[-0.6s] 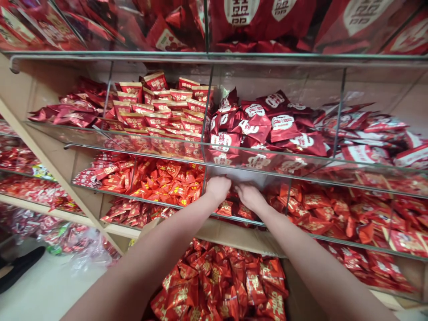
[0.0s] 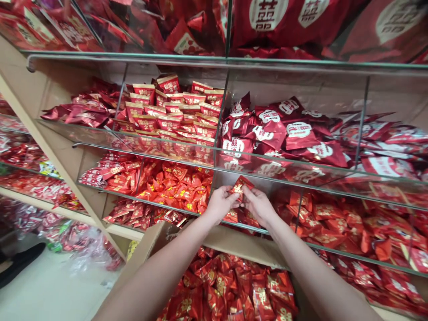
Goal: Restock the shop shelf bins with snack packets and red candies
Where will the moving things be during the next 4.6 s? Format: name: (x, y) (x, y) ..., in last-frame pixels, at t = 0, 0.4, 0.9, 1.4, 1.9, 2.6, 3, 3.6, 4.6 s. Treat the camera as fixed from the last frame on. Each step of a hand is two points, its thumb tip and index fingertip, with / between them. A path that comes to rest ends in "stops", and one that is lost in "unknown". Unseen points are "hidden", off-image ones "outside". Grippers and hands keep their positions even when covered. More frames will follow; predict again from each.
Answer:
small red candy packet with gold print: (242, 187) (244, 189) (244, 191) (245, 190) (224, 193) (230, 195) (228, 195) (229, 193) hidden
left hand: (241, 193)/(236, 187) (240, 191)/(237, 192) (240, 189)/(238, 192) (248, 210)/(244, 211) (247, 215)/(240, 210) (238, 209)/(228, 196) (236, 211)/(228, 196) (239, 209)/(227, 196) (235, 193)/(226, 180)
right hand: (243, 188)/(241, 191) (242, 191)/(242, 191) (248, 187)/(246, 188) (243, 184)/(247, 186) (226, 188)/(228, 185) (233, 202)/(235, 195) (232, 200)/(233, 194) (236, 194)/(235, 193) unknown

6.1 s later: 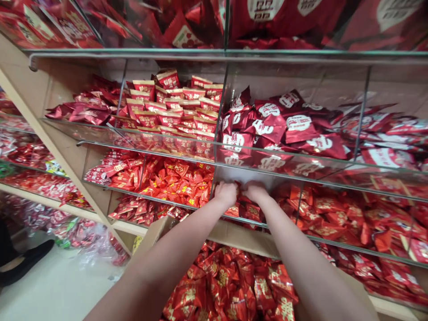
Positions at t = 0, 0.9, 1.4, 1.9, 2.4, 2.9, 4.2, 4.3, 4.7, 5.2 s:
left hand: (236, 192)/(237, 191) (250, 203)/(253, 191) (250, 199)/(246, 188) (250, 195)/(250, 184) (229, 214)/(230, 206) (237, 208)/(232, 206) (231, 213)/(232, 214) (234, 213)/(233, 217) (255, 213)/(233, 207) (258, 215)/(235, 209)
right hand: (244, 191)/(245, 191) (263, 203)/(261, 199) (257, 202)/(257, 197) (260, 200)/(258, 194) (247, 216)/(245, 208) (241, 201)/(240, 202) (234, 192)/(233, 193) (231, 200)/(232, 199) (232, 198)/(231, 199) (244, 199)/(243, 198)

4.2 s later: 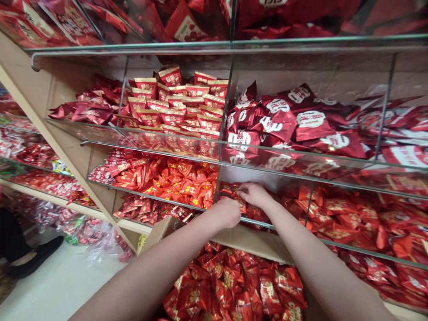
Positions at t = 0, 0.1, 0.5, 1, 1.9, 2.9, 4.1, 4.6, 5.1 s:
small red candy packet with gold print: hidden hidden hidden hidden hidden hidden (230, 285) (222, 305) (247, 291)
left hand: (236, 213)/(236, 215) (239, 213)/(237, 217) (262, 215)/(238, 207) (265, 217)/(239, 209) (264, 218)/(244, 206) (215, 264)/(227, 257) (231, 275)/(236, 277) (229, 315)/(225, 306) (256, 301)/(251, 294)
right hand: (239, 192)/(238, 193) (235, 200)/(236, 199) (236, 198)/(235, 199) (249, 199)/(248, 198) (252, 195)/(248, 195) (252, 234)/(247, 232) (240, 291)/(232, 285) unknown

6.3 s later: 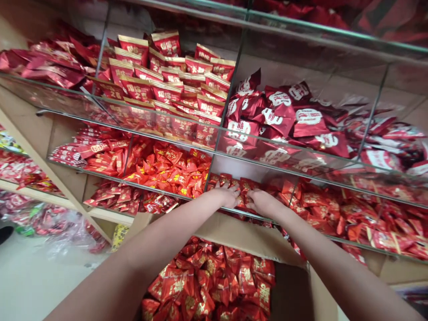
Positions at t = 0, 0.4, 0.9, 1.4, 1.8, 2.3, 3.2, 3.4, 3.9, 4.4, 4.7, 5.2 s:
small red candy packet with gold print: (245, 196) (250, 203) (255, 206) (255, 206) (255, 206) (255, 206) (255, 206) (255, 206) hidden hidden hidden hidden
small red candy packet with gold print: hidden hidden hidden (266, 271) (243, 269) (237, 273) (246, 242) (265, 198) (255, 205) hidden hidden hidden
left hand: (241, 203)/(242, 193) (244, 206)/(242, 192) (244, 204)/(242, 193) (253, 264)/(253, 238) (236, 259)/(233, 241) (232, 259)/(233, 256) (257, 255)/(241, 232) (246, 199)/(247, 193) (249, 215)/(255, 197) (242, 195)/(244, 187) (234, 190)/(231, 180) (236, 192)/(230, 182)
right hand: (248, 205)/(248, 201) (252, 208)/(250, 204) (264, 276)/(254, 259) (268, 292)/(272, 259) (246, 273)/(240, 257) (245, 282)/(239, 263) (253, 269)/(248, 244) (270, 204)/(267, 201) (261, 209)/(257, 205) (242, 183)/(240, 184) (235, 187)/(235, 187) (234, 188)/(234, 186)

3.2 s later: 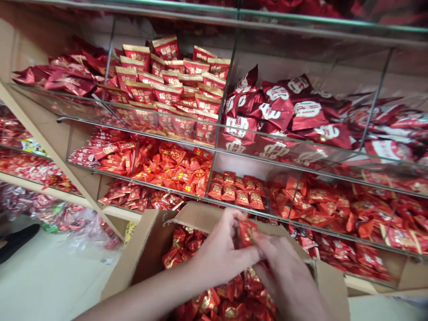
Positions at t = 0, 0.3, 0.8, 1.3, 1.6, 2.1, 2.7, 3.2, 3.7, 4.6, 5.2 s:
small red candy packet with gold print: (246, 234) (268, 192) (259, 201) hidden hidden hidden hidden hidden hidden hidden hidden
left hand: (257, 246)/(241, 224) (248, 194)/(250, 188) (253, 210)/(259, 192) (246, 191)/(248, 183) (238, 186)/(235, 177) (240, 188)/(234, 179) (232, 185)/(238, 172) (232, 202)/(233, 187) (234, 203)/(232, 189) (241, 191)/(246, 182) (189, 277)/(196, 274)
right hand: (254, 260)/(248, 235) (272, 198)/(269, 195) (266, 205)/(262, 201) (246, 179)/(243, 180) (239, 183)/(240, 183) (238, 184)/(238, 182) (241, 178)/(239, 176) (240, 203)/(237, 194) (238, 190)/(234, 189) (255, 210)/(248, 201) (227, 260)/(225, 262)

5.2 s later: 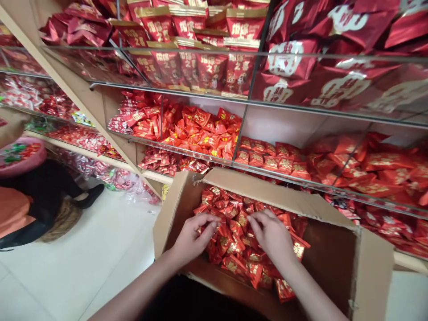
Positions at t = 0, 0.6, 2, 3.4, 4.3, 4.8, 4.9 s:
small red candy packet with gold print: hidden (242, 233) (244, 206) hidden hidden hidden hidden
small red candy packet with gold print: hidden hidden hidden hidden (235, 227) (244, 211) (244, 210)
left hand: (216, 224)/(222, 223) (246, 238)/(242, 220) (250, 215)/(242, 196) (200, 218)/(207, 212) (222, 216)/(228, 203) (240, 205)/(241, 207) (240, 204)/(241, 206)
right hand: (251, 216)/(248, 218) (254, 231)/(251, 231) (255, 217)/(250, 211) (248, 153)/(244, 157) (241, 236)/(236, 220) (250, 213)/(250, 211) (251, 212)/(251, 212)

